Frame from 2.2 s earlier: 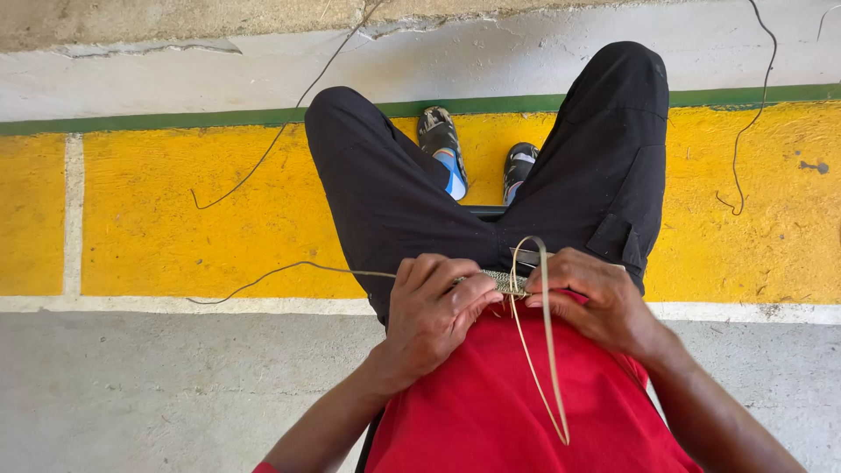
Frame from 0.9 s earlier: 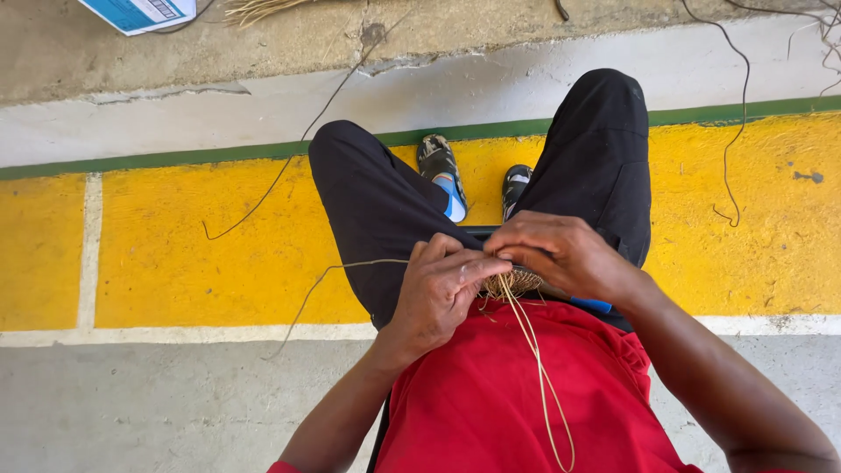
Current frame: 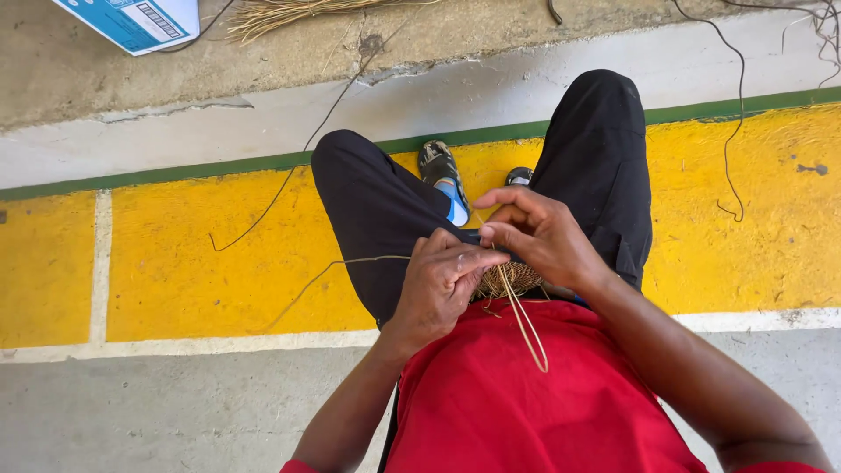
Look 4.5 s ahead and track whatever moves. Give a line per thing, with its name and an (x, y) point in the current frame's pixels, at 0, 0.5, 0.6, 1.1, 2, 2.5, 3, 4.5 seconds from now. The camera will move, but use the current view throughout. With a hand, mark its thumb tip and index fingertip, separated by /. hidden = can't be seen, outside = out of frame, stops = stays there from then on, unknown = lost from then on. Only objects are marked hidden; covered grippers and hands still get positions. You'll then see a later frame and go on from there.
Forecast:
long pale weaving strand: (531, 335) (492, 177) (626, 182) (575, 96) (589, 81) (631, 115) (608, 199) (512, 118)
left hand: (489, 268)/(505, 257) (483, 258)/(498, 247) (488, 259)/(503, 248) (500, 267)/(516, 257) (487, 246)/(499, 233) (488, 248)/(503, 232) (485, 252)/(502, 231) (497, 260)/(513, 246)
right hand: (490, 230)/(482, 210) (500, 218)/(500, 218) (499, 220)/(494, 216) (511, 84)/(504, 93) (535, 258)/(536, 249) (527, 251)/(530, 243) (506, 260)/(506, 245) (517, 60)/(510, 74)

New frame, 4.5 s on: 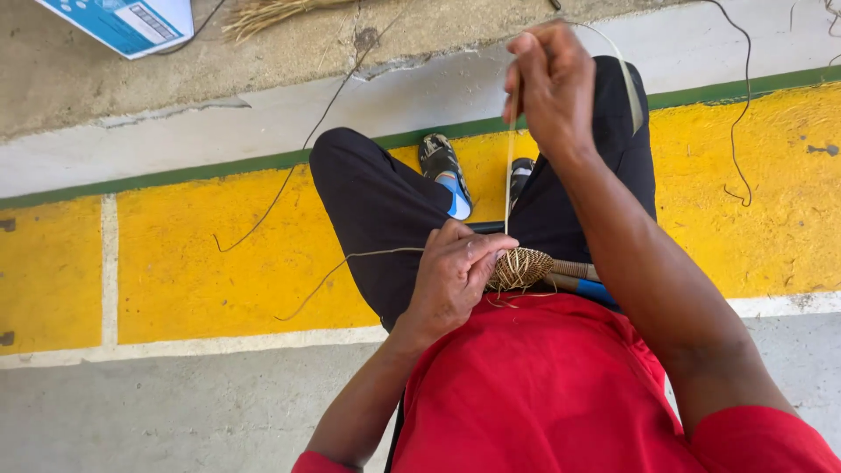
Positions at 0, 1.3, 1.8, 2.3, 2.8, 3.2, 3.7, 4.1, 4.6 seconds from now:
long pale weaving strand: (513, 118) (529, 104) (611, 86) (626, 68) (597, 160) (560, 181) (571, 125) (592, 126) (628, 118)
left hand: (499, 257)/(514, 244) (487, 236)/(497, 226) (493, 237)/(505, 225) (500, 241)/(511, 227) (498, 250)/(513, 228) (500, 248)/(515, 228) (498, 238)/(510, 225) (497, 242)/(510, 227) (501, 246)/(512, 227)
right hand: (517, 62)/(511, 76) (664, 83)/(662, 89) (555, 246)/(552, 234) (561, 226)/(562, 215) (530, 249)/(538, 235) (572, 159)/(565, 165) (690, 85)/(725, 34) (537, 256)/(540, 249) (534, 253)/(535, 244)

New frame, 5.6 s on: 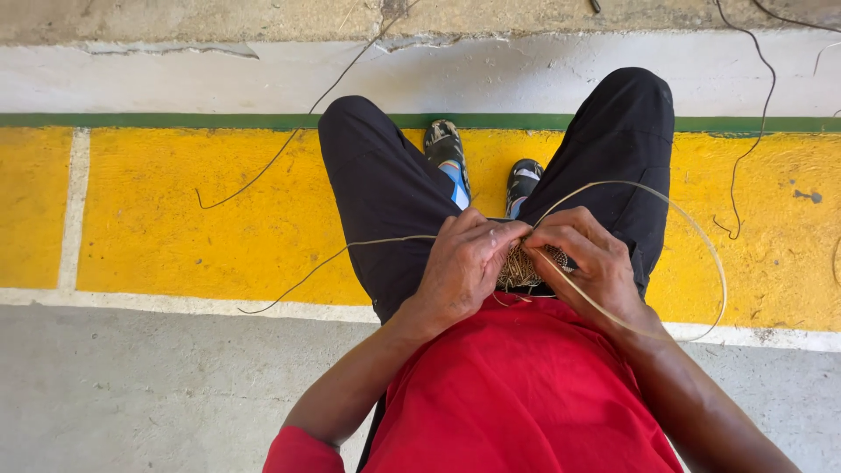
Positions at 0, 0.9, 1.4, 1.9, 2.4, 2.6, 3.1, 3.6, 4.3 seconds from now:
small oval woven basket base: (518, 267) (535, 290) (535, 286) (533, 284) (513, 288) (513, 294) (514, 294) (534, 283) (535, 270)
long pale weaving strand: (690, 221) (562, 356) (558, 343) (604, 180) (618, 204) (597, 196) (607, 181) (606, 154) (595, 132)
left hand: (509, 247)/(525, 224) (509, 277)/(545, 259) (512, 283)/(542, 263) (518, 287)/(544, 265) (484, 301)/(482, 290) (485, 289)/(481, 283) (499, 290)/(489, 280) (533, 275)/(539, 259) (525, 251)/(532, 242)
right hand: (529, 254)/(533, 241) (550, 177)/(544, 177) (525, 198)/(547, 214) (555, 274)/(545, 252) (554, 325)/(541, 303) (555, 325)/(542, 305) (560, 317)/(541, 298) (550, 282)/(536, 242) (546, 241)/(554, 245)

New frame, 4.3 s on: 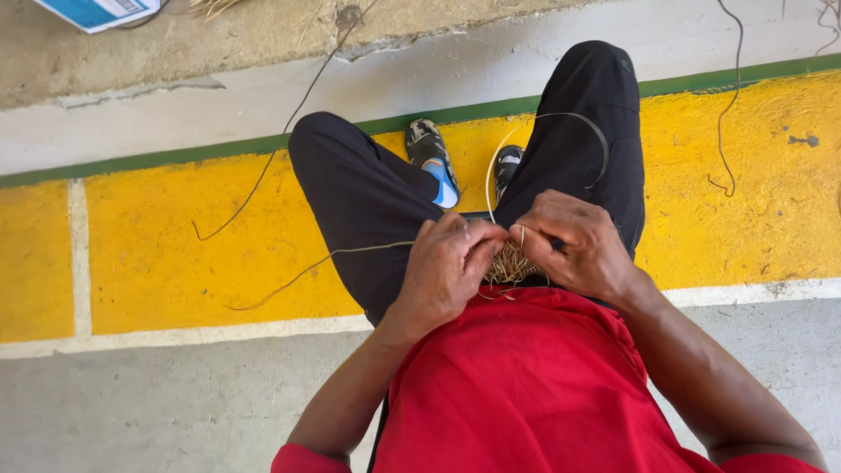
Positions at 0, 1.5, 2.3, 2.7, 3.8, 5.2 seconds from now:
small oval woven basket base: (510, 261) (498, 249) (492, 256) (487, 261) (506, 282) (482, 280)
long pale weaving strand: (545, 116) (533, 95) (591, 82) (589, 124) (604, 405) (587, 313)
left hand: (498, 244)/(503, 234) (478, 221)/(490, 211) (472, 236)/(491, 215) (475, 242)/(494, 217) (499, 300)/(495, 289) (468, 313)/(454, 301)
right hand: (516, 231)/(524, 234) (602, 126)/(624, 86) (514, 232)/(519, 219) (503, 244)/(505, 232) (508, 249)/(505, 248) (540, 302)/(520, 284)

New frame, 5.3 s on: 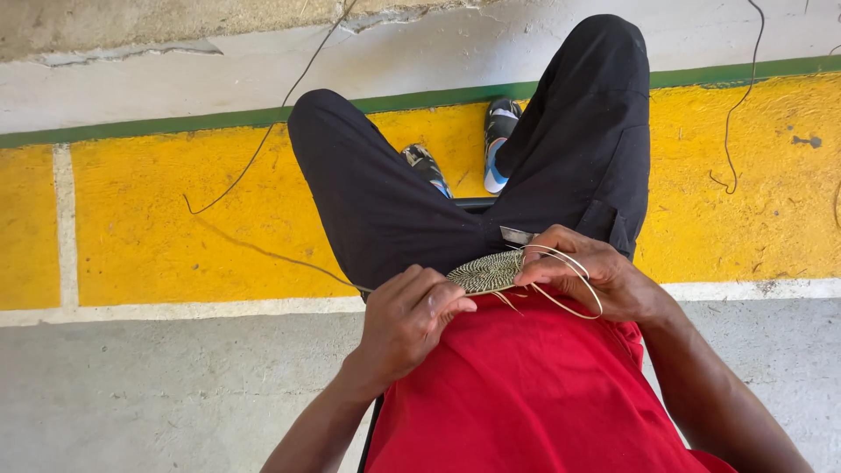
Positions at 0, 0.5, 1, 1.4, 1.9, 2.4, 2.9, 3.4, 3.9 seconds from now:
small oval woven basket base: (489, 273) (500, 250) (499, 254) (508, 258) (518, 249) (500, 242) (499, 244) (499, 246) (501, 250)
long pale weaving strand: (593, 292) (544, 163) (509, 186) (530, 180) (544, 154) (569, 109) (619, 128) (628, 146) (552, 251)
left hand: (471, 306)/(458, 296) (491, 227)/(491, 221) (483, 234)/(485, 228) (495, 244)/(500, 236) (508, 235)/(517, 228) (491, 211)/(502, 205) stops
right hand: (544, 297)/(522, 282) (526, 233)/(535, 205) (498, 198)/(488, 210) (487, 163)/(489, 195) unknown

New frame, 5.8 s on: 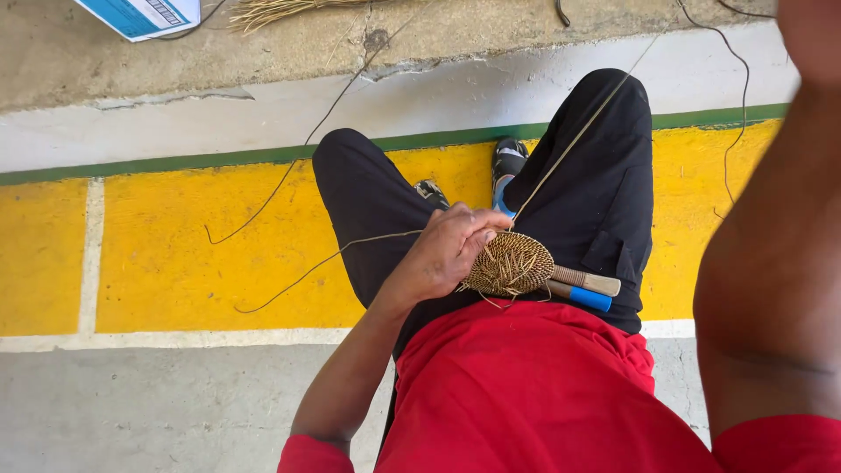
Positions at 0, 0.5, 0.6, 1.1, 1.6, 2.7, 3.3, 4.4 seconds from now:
small oval woven basket base: (509, 264) (511, 263) (512, 264) (514, 267) (509, 271) (518, 278) (515, 272) (517, 279)
long pale weaving strand: (585, 129) (592, 103) (593, 107) (599, 113) (611, 186) (521, 205) (523, 273) (507, 159)
left hand: (493, 232)/(507, 222) (499, 235)/(514, 226) (500, 236)/(515, 226) (503, 239)/(517, 230) (501, 241)/(517, 226) (503, 259)/(523, 250) (503, 250)/(517, 240) (502, 252)/(516, 247)
right hand: outside (546, 234)/(546, 221) (544, 233)/(544, 221) (545, 233)/(546, 218) (521, 249)/(525, 237) (544, 145)/(541, 145) (513, 215)/(510, 217) (518, 141)/(528, 161)

